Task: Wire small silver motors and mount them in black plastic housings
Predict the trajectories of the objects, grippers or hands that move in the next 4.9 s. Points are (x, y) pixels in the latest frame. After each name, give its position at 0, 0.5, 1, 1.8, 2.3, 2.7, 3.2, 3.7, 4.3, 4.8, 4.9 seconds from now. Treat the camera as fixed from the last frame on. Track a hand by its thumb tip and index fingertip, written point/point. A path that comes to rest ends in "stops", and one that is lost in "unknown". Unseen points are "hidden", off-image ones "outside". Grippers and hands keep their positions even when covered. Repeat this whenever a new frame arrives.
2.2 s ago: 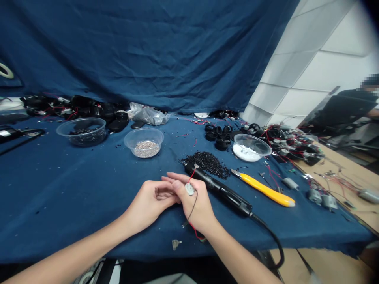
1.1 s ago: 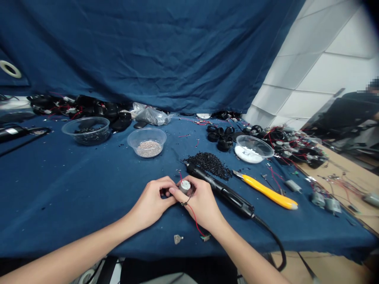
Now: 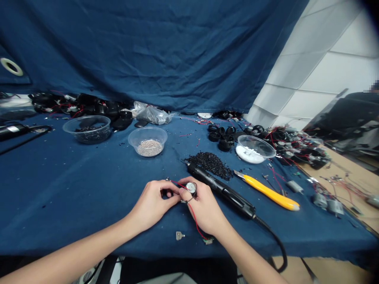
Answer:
small silver motor with wires: (191, 189) (188, 189) (191, 189) (185, 194) (187, 195) (186, 194) (187, 192) stops
short red wire with metal contact: (176, 183) (179, 176) (175, 180) (173, 185) (174, 187) (172, 187) (173, 187) (172, 186) (170, 188) stops
left hand: (181, 196)/(184, 198) (183, 197)/(185, 199) (182, 196)/(183, 199) (177, 200)/(180, 204) (175, 199)/(184, 200) (176, 199)/(178, 203) (177, 200)/(178, 204) (179, 197)/(181, 199) (177, 197)/(178, 200) stops
right hand: (181, 190)/(176, 188) (183, 184)/(174, 183) (180, 187)/(174, 185) (173, 189)/(179, 196) (178, 195)/(179, 195) (175, 192)/(183, 198) (175, 190)/(183, 193) (176, 184)/(178, 177) stops

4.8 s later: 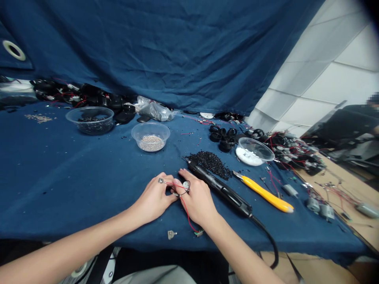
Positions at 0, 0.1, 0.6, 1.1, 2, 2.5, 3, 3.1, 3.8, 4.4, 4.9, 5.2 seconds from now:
short red wire with metal contact: (171, 184) (171, 184) (173, 185) (173, 185) (166, 203) (154, 186) (143, 170) stops
left hand: (176, 192)/(177, 197) (176, 193)/(176, 197) (178, 192)/(177, 197) (178, 192)/(175, 198) (173, 198)/(184, 185) (172, 197)/(182, 178) (160, 193)/(165, 193) (166, 203)/(168, 203) (175, 198)/(184, 177) (175, 195)/(180, 182) (175, 192)/(178, 183) (175, 191)/(176, 187)
right hand: (176, 180)/(178, 171) (175, 180)/(178, 172) (179, 181)/(178, 172) (179, 182)/(178, 172) (174, 187)/(182, 166) (175, 187)/(180, 169) (174, 185)/(180, 171) (175, 185)/(180, 172) (177, 187)/(178, 178) (181, 187)/(183, 170) stops

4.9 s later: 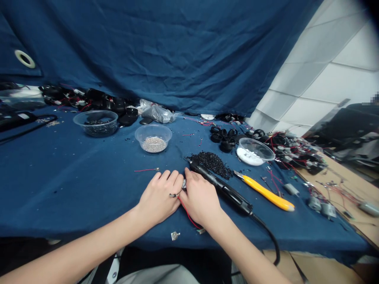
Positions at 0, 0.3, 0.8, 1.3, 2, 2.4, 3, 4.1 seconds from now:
small silver motor with wires: (184, 184) (184, 184) (184, 183) (185, 184) (183, 186) (183, 184) (185, 183) (218, 199)
left hand: (177, 190)/(180, 182) (177, 189)/(178, 186) (177, 188)/(180, 181) (179, 189)/(182, 180) (178, 188)/(182, 175) (176, 189)/(183, 171) (177, 189)/(183, 174) (202, 213)/(207, 209)
right hand: (183, 185)/(185, 170) (183, 185)/(184, 172) (182, 186)/(185, 174) (182, 186)/(185, 178) (181, 187)/(184, 166) (182, 186)/(183, 167) (183, 186)/(183, 174) (230, 178)/(194, 173)

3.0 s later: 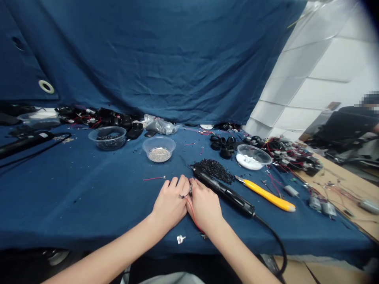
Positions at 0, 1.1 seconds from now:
small silver motor with wires: (190, 189) (220, 197)
left hand: (183, 194)/(187, 181) (208, 209)/(211, 204)
right hand: (188, 191)/(188, 180) (228, 178)/(198, 177)

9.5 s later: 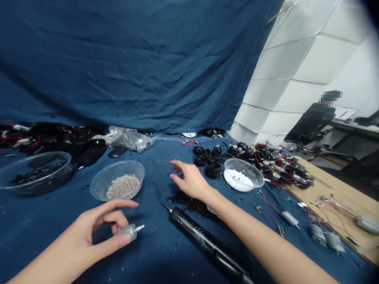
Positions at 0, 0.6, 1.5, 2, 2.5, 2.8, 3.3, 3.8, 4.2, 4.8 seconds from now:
small silver motor with wires: (126, 234) (190, 220) hidden hidden hidden hidden hidden hidden hidden hidden
small silver motor with wires: (290, 219) (290, 219) (290, 219) (288, 208) (300, 180) (270, 208) (236, 233) (237, 250) (219, 266) (205, 260)
left hand: (133, 225)/(135, 202) (200, 207)/(197, 204) unknown
right hand: (171, 177)/(168, 162) (194, 223)/(187, 203) (285, 148)/(288, 146) (286, 215)/(281, 201) (287, 210)/(292, 181) (258, 234)/(259, 195) (239, 251)/(239, 206) (236, 269)/(237, 210) (219, 260)/(208, 220) (206, 282)/(186, 234)

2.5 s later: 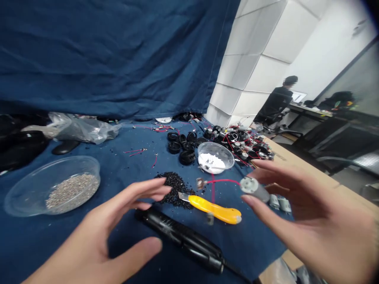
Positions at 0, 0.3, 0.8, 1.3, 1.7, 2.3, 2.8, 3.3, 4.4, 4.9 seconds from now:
small silver motor with wires: hidden hidden hidden hidden hidden outside hidden hidden (377, 276) outside
left hand: (147, 238)/(144, 186) (177, 226)/(178, 190) (116, 221)/(121, 221) (123, 243)/(134, 213) outside/(128, 280) (141, 272)/(143, 280) (193, 173)/(191, 163) (178, 148)/(176, 152) (218, 162)/(215, 158) (215, 149)/(211, 149)
right hand: (249, 197)/(255, 164) (216, 233)/(217, 189) (190, 265)/(184, 215) outside/(181, 221) outside/(164, 223) outside/(143, 241) (211, 239)/(207, 219) (280, 247)/(243, 216) (327, 267)/(287, 242) (263, 268)/(231, 251)

